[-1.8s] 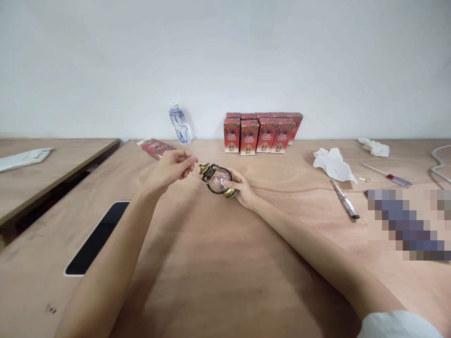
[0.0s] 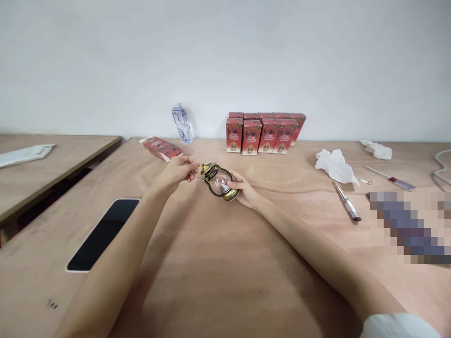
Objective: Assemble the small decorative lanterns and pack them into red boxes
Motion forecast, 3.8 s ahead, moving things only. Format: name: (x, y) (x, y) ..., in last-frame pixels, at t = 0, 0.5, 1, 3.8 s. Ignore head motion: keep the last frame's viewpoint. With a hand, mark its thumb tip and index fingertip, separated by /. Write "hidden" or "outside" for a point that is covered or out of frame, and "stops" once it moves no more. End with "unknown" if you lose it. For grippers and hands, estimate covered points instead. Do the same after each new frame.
small black and gold lantern: (221, 181) (223, 181) (222, 182) (238, 166)
red folding cardboard box: (161, 148) (161, 148) (161, 148) (205, 173)
left hand: (200, 166)/(197, 167) (205, 169)/(205, 173) (201, 169)/(200, 172) (208, 190)/(193, 164)
right hand: (225, 185)/(221, 175) (228, 179)/(221, 175) (228, 177)/(225, 177) (216, 190)/(217, 181)

